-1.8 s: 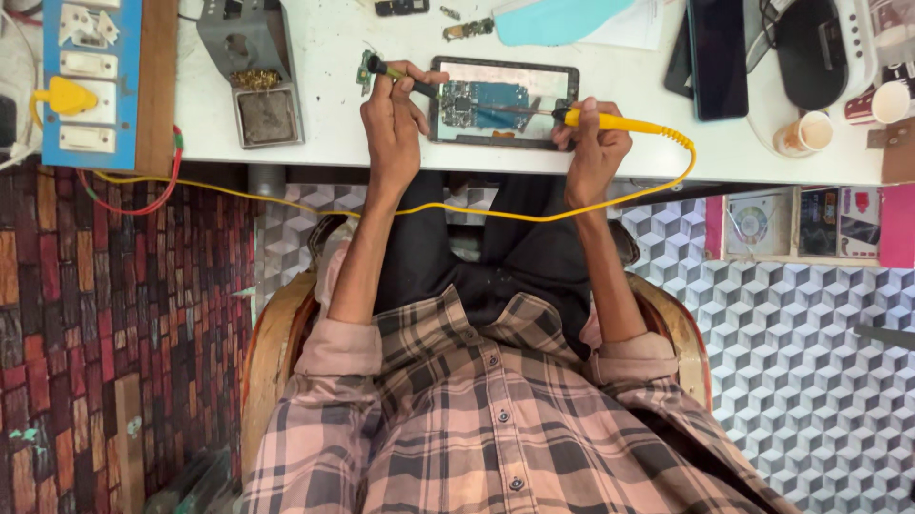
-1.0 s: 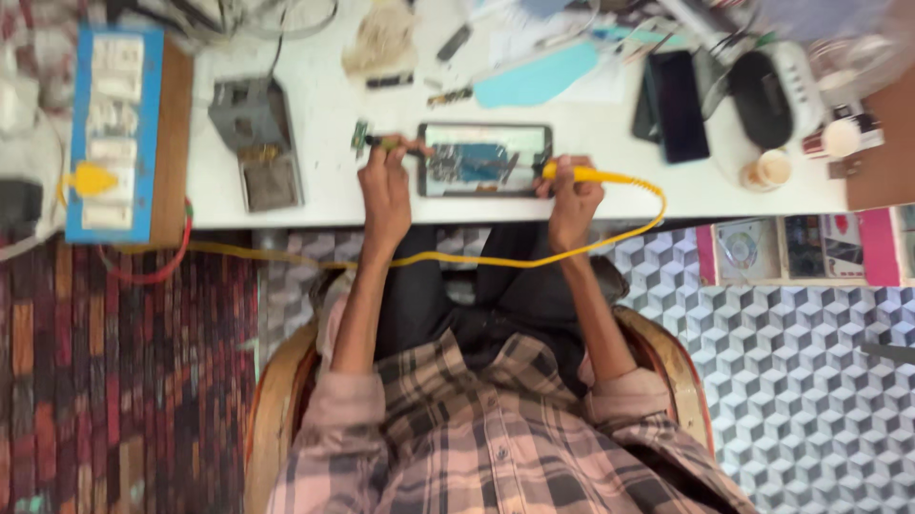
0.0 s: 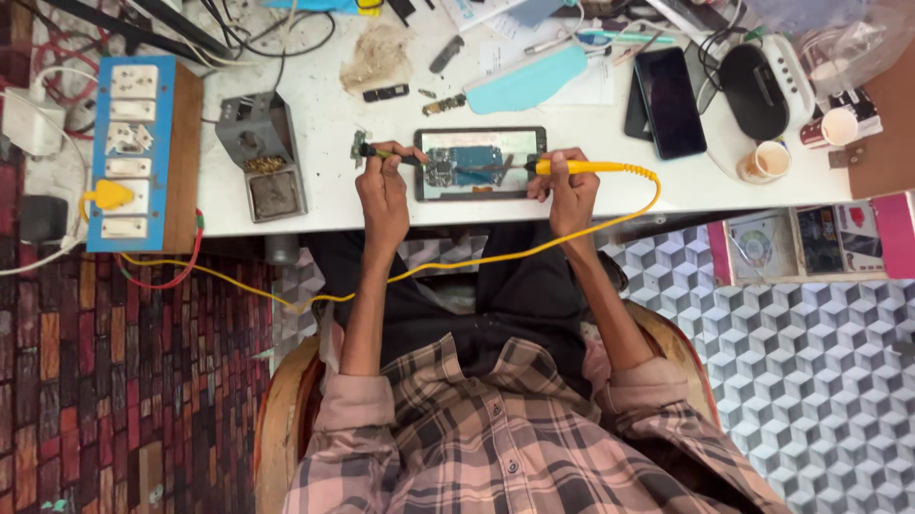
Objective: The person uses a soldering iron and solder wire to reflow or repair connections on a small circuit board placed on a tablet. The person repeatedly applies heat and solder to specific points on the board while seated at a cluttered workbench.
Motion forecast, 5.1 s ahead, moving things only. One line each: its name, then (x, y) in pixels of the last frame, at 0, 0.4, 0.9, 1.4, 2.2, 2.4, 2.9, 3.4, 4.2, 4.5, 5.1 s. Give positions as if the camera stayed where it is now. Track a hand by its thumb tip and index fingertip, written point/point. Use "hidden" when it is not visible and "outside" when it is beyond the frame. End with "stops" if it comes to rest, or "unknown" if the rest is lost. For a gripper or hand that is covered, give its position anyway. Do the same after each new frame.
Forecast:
yellow soldering iron: (553, 167) (551, 165) (553, 166) (548, 167) (509, 157) (503, 149) (513, 131) (518, 166) (516, 149) (521, 133) (525, 142)
black and green precision screwdriver: (393, 156) (394, 155) (394, 158) (392, 163) (399, 165) (400, 160) (397, 155) (401, 166) (649, 307) (814, 401) (378, 136)
left hand: (392, 149)/(404, 153) (392, 150)/(405, 153) (393, 153)/(406, 155) (391, 158)/(404, 162) (398, 164)/(411, 164) (398, 154)/(415, 155) (397, 154)/(410, 155) (401, 162)/(412, 165) outside/(749, 493) (842, 426)/(803, 451) (368, 127)/(401, 125)
right hand: (561, 152)/(546, 161) (555, 151)/(540, 159) (560, 150)/(543, 159) (554, 152)/(541, 162) (480, 142)/(497, 157) (475, 133)/(495, 151) (481, 123)/(506, 144) (486, 154)/(503, 167) (492, 135)/(510, 159) (494, 121)/(505, 146) (504, 123)/(513, 153)

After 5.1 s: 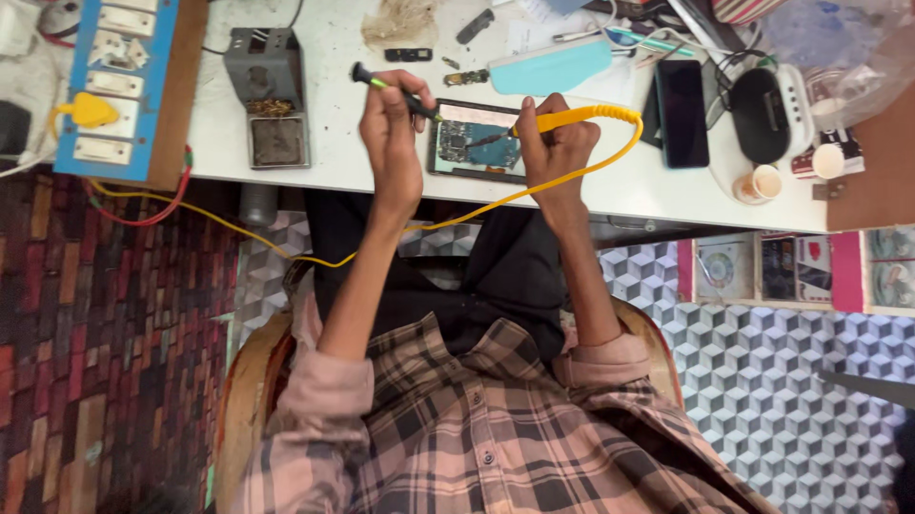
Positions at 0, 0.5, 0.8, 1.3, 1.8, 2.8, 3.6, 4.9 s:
yellow soldering iron: (542, 123) (530, 143) (532, 137) (554, 130) (542, 135) (540, 135) (539, 140) (506, 94)
black and green precision screwdriver: (399, 94) (408, 109) (407, 112) (403, 113) stops
left hand: (391, 82)/(423, 86) (411, 100)/(425, 111) (406, 106)/(422, 110) (403, 109)/(418, 118) (401, 110)/(417, 121) stops
right hand: (524, 101)/(528, 133) (507, 121)/(518, 146) (513, 113)/(524, 141) (565, 111)/(547, 123) (550, 119)/(538, 131) (547, 118)/(536, 133) (546, 124)/(536, 138) (499, 69)/(517, 112)

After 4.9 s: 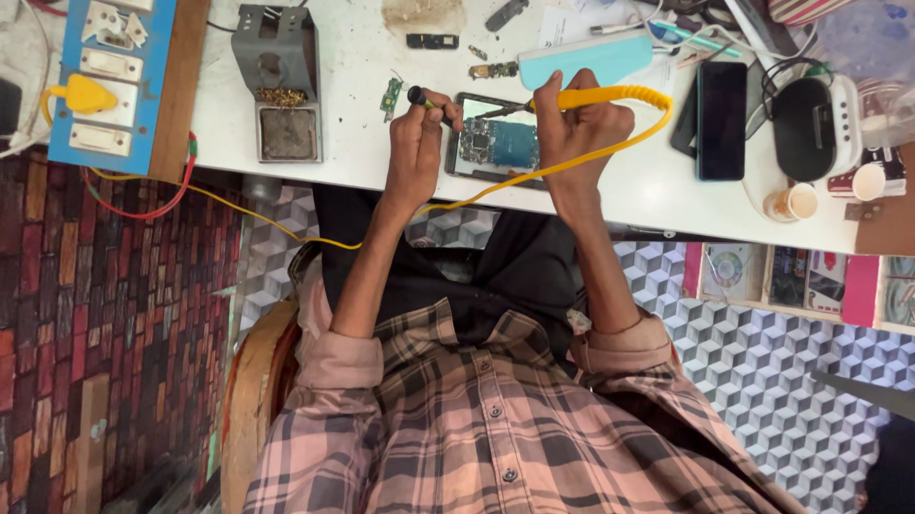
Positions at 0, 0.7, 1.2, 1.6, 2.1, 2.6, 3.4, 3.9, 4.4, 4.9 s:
yellow soldering iron: (559, 100) (568, 107) (608, 155) (602, 166) (600, 167) (600, 163) (601, 160) (597, 162) (593, 148) (606, 142)
right hand: (555, 72)/(568, 120) (567, 78)/(571, 124) (627, 141)/(603, 149) (622, 150)/(602, 160) (618, 151)/(599, 161) (616, 147)/(595, 155) (618, 147)/(596, 152) (612, 146)/(594, 156) (599, 126)/(593, 153) (626, 127)/(609, 140)

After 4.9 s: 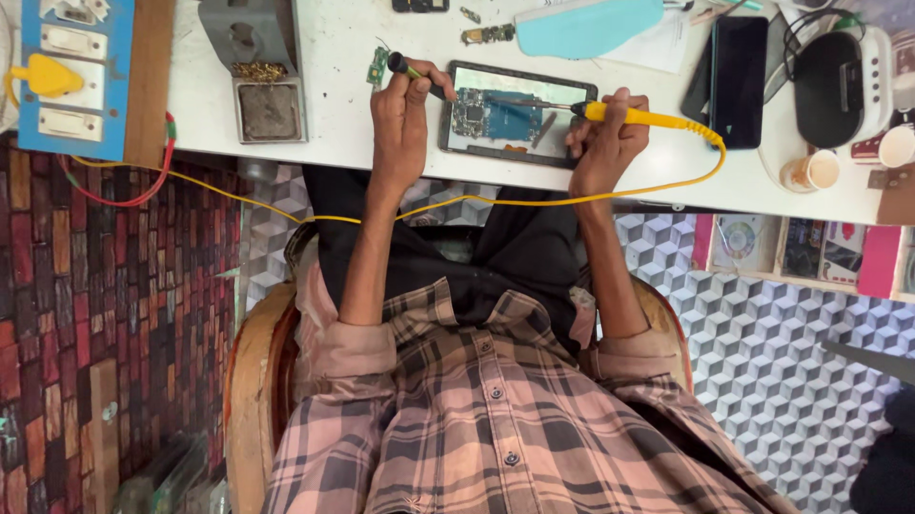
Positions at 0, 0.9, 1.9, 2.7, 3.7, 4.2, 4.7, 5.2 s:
black and green precision screwdriver: (423, 80) (420, 78) (421, 76) (422, 76) hidden hidden hidden (433, 103)
right hand: (628, 96)/(609, 110) (614, 94)/(595, 108) (600, 97)/(591, 112) (604, 97)/(593, 111) (600, 96)/(592, 115) (605, 92)/(594, 113) (615, 89)/(606, 109) (618, 93)/(608, 112)

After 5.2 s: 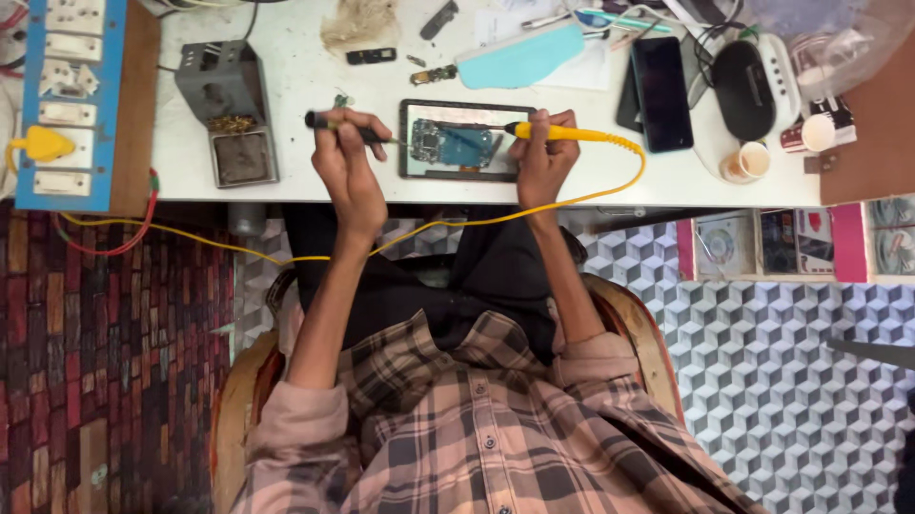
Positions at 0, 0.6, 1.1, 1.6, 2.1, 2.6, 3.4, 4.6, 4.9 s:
yellow soldering iron: (533, 131) (538, 131) (532, 130) (535, 134) (533, 130) (528, 127) (508, 115) (550, 119) (551, 130)
black and green precision screwdriver: (355, 131) (365, 104) stops
left hand: (352, 114)/(373, 117) (355, 92)/(373, 100) (371, 100)/(384, 112) (362, 105)/(377, 115) stops
right hand: (539, 110)/(535, 128) (546, 110)/(539, 129) (545, 110)/(536, 127) (548, 114)/(535, 129) (547, 106)/(535, 124) (541, 106)/(530, 126) (486, 93)/(503, 124) (562, 111)/(550, 109) (564, 111)/(548, 125)

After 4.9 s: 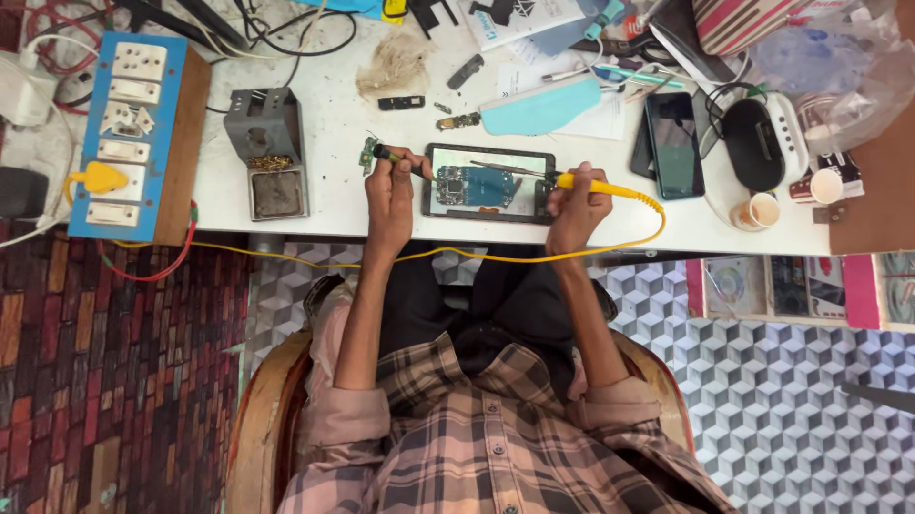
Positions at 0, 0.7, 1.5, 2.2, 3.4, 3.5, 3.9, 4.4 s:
yellow soldering iron: (573, 183) (560, 193) (560, 194) (549, 186) (535, 162) (541, 153) (552, 160) (539, 158)
right hand: (587, 167)/(570, 178) (570, 175)/(560, 188) (572, 175)/(561, 190) (542, 161)/(550, 190) (508, 140)/(521, 159) (512, 140)/(523, 154) (526, 146)/(540, 162) (518, 136)/(533, 159)

